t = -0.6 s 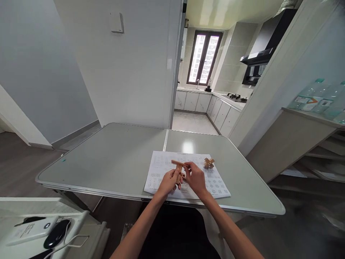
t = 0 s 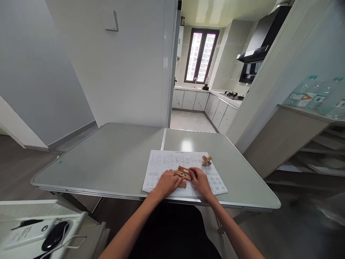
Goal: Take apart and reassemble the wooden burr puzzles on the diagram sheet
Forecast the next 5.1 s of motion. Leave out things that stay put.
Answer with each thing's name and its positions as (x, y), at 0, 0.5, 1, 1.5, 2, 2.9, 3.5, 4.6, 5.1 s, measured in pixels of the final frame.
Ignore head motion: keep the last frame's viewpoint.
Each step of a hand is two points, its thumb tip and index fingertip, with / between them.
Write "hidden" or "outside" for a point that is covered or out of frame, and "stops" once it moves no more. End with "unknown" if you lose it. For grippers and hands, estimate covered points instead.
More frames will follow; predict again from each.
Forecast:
dark wooden puzzle slat: (184, 171) (187, 173) (174, 160) (174, 160) (166, 152) (161, 153) stops
dark wooden puzzle slat: (181, 175) (187, 176) (174, 162) (170, 158) (166, 154) (159, 157) stops
dark wooden puzzle slat: (182, 184) (187, 181) hidden hidden hidden (157, 161) stops
light wooden puzzle block: (207, 160) (207, 160) (207, 160) (207, 160) (207, 160) (184, 181) (174, 202) (175, 197) (172, 185)
light wooden puzzle block: (207, 160) (207, 160) (207, 160) (207, 160) (207, 160) (184, 182) (174, 204) (175, 201) (169, 191)
light wooden puzzle block: (207, 160) (207, 160) (207, 160) (207, 160) (207, 160) (183, 181) (173, 204) (172, 201) (166, 191)
left hand: (183, 179)/(181, 184) (192, 183)/(190, 172) (177, 166)/(175, 161) (178, 166)/(174, 158) (168, 157)/(166, 151) (174, 196)/(170, 180) (183, 216)/(179, 194) (182, 204)/(181, 192) (170, 184)/(173, 192)
right hand: (191, 170)/(188, 171) (191, 170)/(187, 171) (193, 170)/(191, 170) (193, 171)/(191, 170) (193, 171)/(190, 171) (190, 180)/(188, 183) (185, 205)/(179, 208) (180, 208)/(176, 195) (172, 190)/(171, 188)

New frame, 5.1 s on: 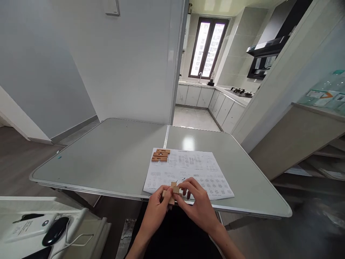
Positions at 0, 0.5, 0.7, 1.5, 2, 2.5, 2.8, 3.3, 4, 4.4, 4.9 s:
light wooden puzzle block: (175, 189) (175, 183) (163, 166) (158, 165) stops
light wooden puzzle block: (172, 194) (150, 191) (155, 190) (159, 187) (163, 175) (158, 166) stops
light wooden puzzle block: (169, 194) (155, 192) (159, 191) (163, 186) (149, 177) (153, 178) (158, 171) stops
left hand: (173, 188)/(176, 196) (150, 187)/(154, 190) (154, 189)/(157, 191) (156, 182)/(160, 186) (144, 176)/(146, 178) (155, 176)/(153, 179) (156, 169)/(153, 172) (142, 167)/(142, 168) (140, 166)/(140, 168) stops
right hand: (175, 194)/(175, 192) (174, 177)/(175, 181) (161, 168)/(163, 170) (155, 178)/(158, 180) (166, 170)/(167, 170) (162, 170)/(163, 168) (167, 170)/(167, 166) (195, 179)/(192, 179) (198, 179)/(196, 179) stops

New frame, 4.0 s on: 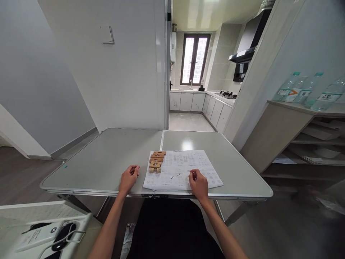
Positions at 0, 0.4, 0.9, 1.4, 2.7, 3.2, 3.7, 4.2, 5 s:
dark wooden puzzle slat: (160, 153) (160, 153) (160, 153) (160, 153) (161, 154) (161, 153) (172, 158) (183, 164) (181, 160)
dark wooden puzzle slat: (157, 156) (157, 156) (157, 156) (157, 156) (157, 156) (160, 157) (172, 162) (184, 166) (182, 168)
dark wooden puzzle slat: (156, 160) (156, 160) (156, 160) (156, 160) (156, 160) (158, 161) (171, 165) (184, 169) (182, 174)
left hand: (139, 166)/(139, 169) (139, 167)/(139, 169) (138, 167)/(139, 169) (138, 168)/(139, 170) (162, 155)/(162, 151) (163, 155)/(163, 152) unknown

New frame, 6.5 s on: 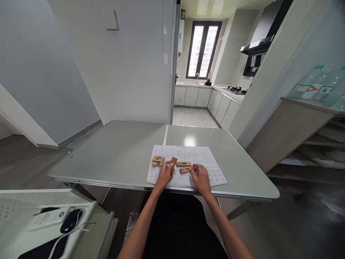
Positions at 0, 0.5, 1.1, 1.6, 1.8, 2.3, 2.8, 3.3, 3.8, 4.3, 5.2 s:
dark wooden puzzle slat: (172, 163) (176, 161) (182, 157) stops
dark wooden puzzle slat: (184, 164) (184, 164) (183, 164) (184, 165) (185, 165) (177, 161) (177, 161) (179, 162) (178, 161) (179, 164) (182, 167)
dark wooden puzzle slat: (185, 170) (184, 171) (189, 164) (190, 164) (192, 163) (180, 165) (181, 166) (179, 163) (178, 163) (177, 163) (174, 162)
left hand: (172, 162)/(175, 164) (175, 163)/(176, 162) (180, 157)/(179, 156) (187, 168)/(186, 165) (186, 166)/(185, 167) (176, 165)/(178, 162) (176, 166)/(179, 159) (177, 168)/(180, 159) (176, 168)/(180, 158) (179, 170)/(183, 161) (181, 169)/(184, 167)
right hand: (192, 169)/(192, 166) (187, 171)/(189, 168) (192, 167)/(191, 170) (194, 166)/(193, 170) (194, 166)/(193, 170) (183, 167)/(182, 171) (183, 168)/(181, 172) (183, 167)/(181, 172) (185, 166)/(182, 169) (186, 167)/(187, 168) (184, 168)/(186, 168)

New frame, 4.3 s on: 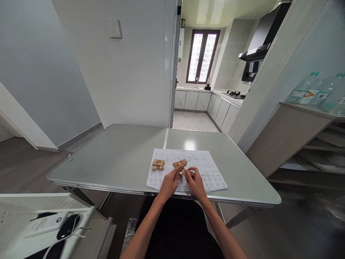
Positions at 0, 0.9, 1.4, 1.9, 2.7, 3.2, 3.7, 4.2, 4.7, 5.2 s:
dark wooden puzzle slat: (180, 168) (182, 170) (178, 165) (174, 164) (175, 166) (171, 163) (174, 165) (180, 169) (179, 172) (180, 173)
dark wooden puzzle slat: (178, 166) (175, 165) (175, 165) (175, 165) (176, 163) (175, 164) (180, 161) (185, 169) (186, 171) (187, 172)
left hand: (180, 173)/(184, 164) (181, 173)/(184, 170) (176, 170)/(177, 168) (172, 167)/(173, 166) (175, 167)/(173, 165) (171, 165)/(173, 165) (173, 166)/(174, 168) (179, 169)/(179, 171) (179, 170)/(181, 172) (180, 172)/(182, 174)
right hand: (187, 170)/(188, 171) (185, 171)/(186, 171) (185, 170)/(186, 170) (182, 163)/(180, 161) (187, 163)/(184, 163) (182, 167)/(179, 167) (191, 164)/(190, 168) (187, 152)/(187, 159) (178, 159)/(181, 164) (179, 161)/(184, 167)

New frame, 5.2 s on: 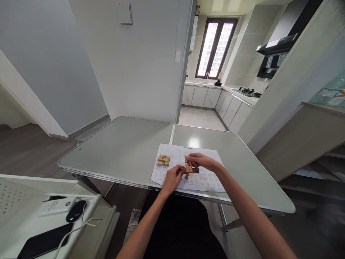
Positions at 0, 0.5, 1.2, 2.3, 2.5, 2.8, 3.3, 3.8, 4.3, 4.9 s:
dark wooden puzzle slat: (189, 165) (190, 171) (191, 172) (217, 151) stops
dark wooden puzzle slat: (187, 171) (187, 169) (189, 168) (216, 152) stops
dark wooden puzzle slat: (194, 170) (195, 171) (196, 171) (216, 153) stops
light wooden puzzle block: (164, 156) (164, 156) (164, 156) (164, 156) (164, 156) (164, 156) (165, 157) (183, 166) (185, 168) (187, 173)
light wooden puzzle block: (164, 158) (164, 158) (164, 158) (164, 158) (164, 158) (164, 158) (164, 159) (185, 169) (187, 171) (190, 174)
light wooden puzzle block: (163, 163) (163, 163) (163, 163) (163, 163) (163, 163) (163, 163) (164, 163) (182, 174) (183, 173) (179, 170)
left hand: (185, 170)/(187, 171) (185, 171)/(187, 170) (186, 170)/(185, 170) (183, 167)/(185, 166) (183, 167)/(185, 167) (176, 166)/(177, 164) (166, 166)/(165, 153) (189, 176)/(182, 164) (184, 180)/(183, 161) (184, 178)/(181, 161)
right hand: (186, 158)/(190, 165) (187, 166)/(189, 170) (191, 166)/(188, 165) (221, 152)/(220, 153) (220, 150)/(219, 151) (217, 156)/(220, 159) (194, 173)/(194, 170) (193, 173)/(193, 173) (185, 181)/(188, 167) (187, 179)/(190, 167)

